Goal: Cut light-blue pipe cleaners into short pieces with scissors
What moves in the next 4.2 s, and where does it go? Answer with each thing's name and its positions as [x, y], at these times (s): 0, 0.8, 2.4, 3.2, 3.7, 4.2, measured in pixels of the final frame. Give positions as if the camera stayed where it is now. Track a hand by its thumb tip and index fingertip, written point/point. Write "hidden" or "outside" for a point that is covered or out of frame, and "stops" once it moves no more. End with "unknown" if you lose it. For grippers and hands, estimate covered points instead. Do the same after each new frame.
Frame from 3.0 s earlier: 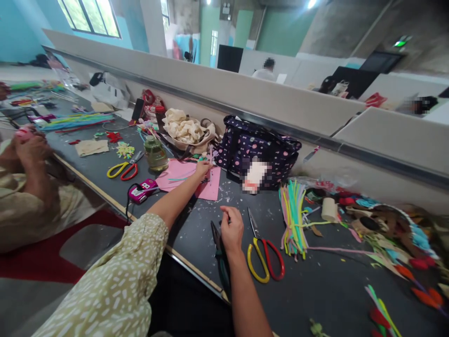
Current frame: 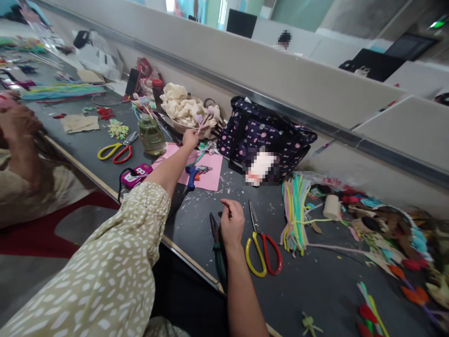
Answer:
left hand: [197, 134]/[200, 135] [197, 139]/[197, 138] [268, 241]/[276, 210] [250, 220]/[254, 209] [251, 222]/[255, 215] [251, 222]/[255, 217]
right hand: [229, 208]/[220, 203] [228, 208]/[220, 203] [276, 230]/[262, 220] [311, 209]/[311, 212] [305, 198]/[301, 202] [309, 192]/[306, 199]

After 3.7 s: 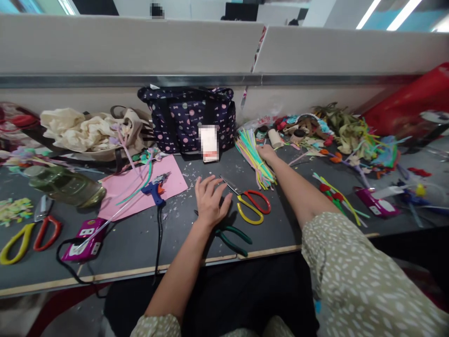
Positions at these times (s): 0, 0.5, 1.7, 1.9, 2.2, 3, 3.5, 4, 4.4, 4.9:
small blue flower with yellow stem: hidden hidden [218, 183] [222, 182] [220, 183] [225, 188] [226, 190] [220, 184] [214, 174] [191, 156]
left hand: [229, 194]/[228, 186] [228, 194]/[229, 187] [220, 186]/[217, 176] [216, 184]/[214, 176] [205, 182]/[205, 176] [229, 192]/[226, 182] [230, 193]/[228, 184] [222, 188]/[217, 178] [207, 181]/[210, 186] [197, 182]/[203, 185]
right hand: [255, 146]/[256, 151] [255, 140]/[256, 146] [228, 190]/[226, 191] [228, 192]/[225, 192] [229, 190]/[226, 191] [231, 189]/[227, 187] [231, 190]/[226, 188] [228, 190]/[227, 192] [219, 187]/[221, 188] [190, 169]/[194, 169]

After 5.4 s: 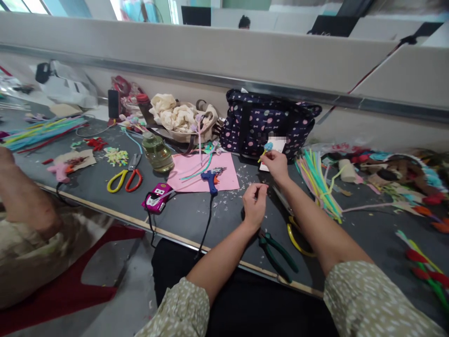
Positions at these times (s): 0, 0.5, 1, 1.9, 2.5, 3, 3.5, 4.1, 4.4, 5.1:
small blue flower with yellow stem: [268, 148] [249, 149] stops
left hand: [264, 186]/[268, 190] [263, 186]/[267, 190] [263, 185]/[266, 190] [263, 186]/[263, 183] [269, 187]/[266, 184] [273, 190]/[271, 187] [292, 196]/[293, 193] [320, 196]/[323, 193] [317, 182]/[322, 180] unknown
right hand: [261, 157]/[262, 159] [247, 158]/[245, 159] [245, 160]/[242, 161] [342, 194]/[339, 193] [330, 199]/[330, 199] [326, 199]/[322, 197] [332, 202]/[327, 202] [331, 203]/[326, 201] [331, 203]/[323, 200] [329, 203]/[321, 200]

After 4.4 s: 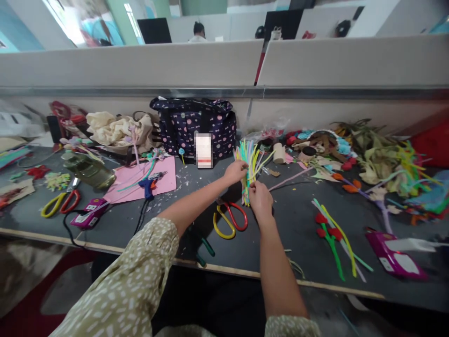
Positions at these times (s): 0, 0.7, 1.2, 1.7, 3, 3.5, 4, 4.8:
single light-blue pipe cleaner: hidden hidden hidden hidden hidden hidden [250, 141] [242, 133]
right hand: [253, 189]/[250, 187] [250, 189]/[247, 187] [250, 188]/[247, 186] [245, 186]/[246, 179] [242, 190]/[243, 181] stops

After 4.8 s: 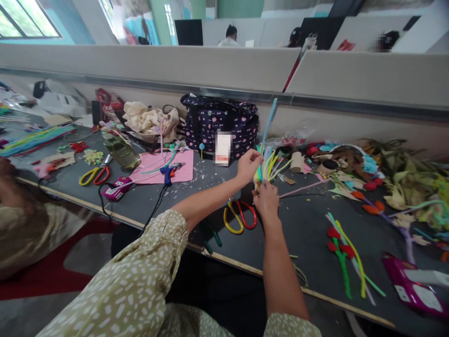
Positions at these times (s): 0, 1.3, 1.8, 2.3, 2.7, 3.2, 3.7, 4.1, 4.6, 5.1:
single light-blue pipe cleaner: [265, 136] [200, 223] [201, 235] [174, 246] [169, 237] [164, 230] [169, 232] [169, 235] [175, 236] [168, 240]
green-handled pliers: [210, 238] [210, 238] [210, 238] [210, 238] [210, 238] [203, 224] [270, 222] [280, 219] [275, 227] [275, 227]
left hand: [262, 158]/[260, 159] [191, 234]/[197, 233] [177, 252]/[177, 258] [186, 241]/[195, 244] [176, 232]/[183, 238] [169, 223]/[177, 226] [174, 225]/[182, 228] [178, 227]/[185, 229] [181, 228]/[186, 237] [174, 235]/[178, 241]
right hand: [256, 191]/[257, 184] [196, 217]/[199, 219] [224, 211]/[225, 215] [192, 222]/[194, 229] [219, 218]/[219, 219] [202, 235]/[201, 217] [262, 231]/[274, 222] [274, 226]/[285, 222] [238, 218]/[239, 210] [235, 222]/[239, 213]

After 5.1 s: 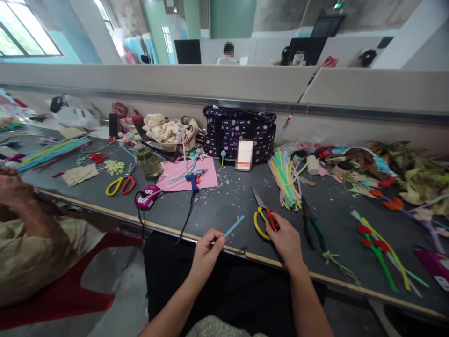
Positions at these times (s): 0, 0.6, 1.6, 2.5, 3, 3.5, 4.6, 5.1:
single light-blue pipe cleaner: [217, 242] [216, 243] [234, 193] [220, 179] [218, 176] [224, 176] [214, 206] [221, 181]
scissors with red and yellow handles: [264, 216] [283, 248] [255, 214] [254, 201] [258, 198] [260, 199] [274, 205] [269, 204]
left hand: [224, 236]/[226, 243] [218, 243]/[221, 243] [224, 192]/[233, 189] [229, 192]/[235, 189] [233, 197]/[238, 194] [237, 201]/[244, 197] [245, 218]/[253, 214] [244, 200]/[246, 192]
right hand: [269, 223]/[270, 214] [284, 237]/[274, 228] [255, 216]/[259, 209] [258, 214]/[265, 206] [254, 206]/[265, 203] [253, 207]/[265, 203] [265, 203]/[275, 204] [263, 204]/[273, 204]

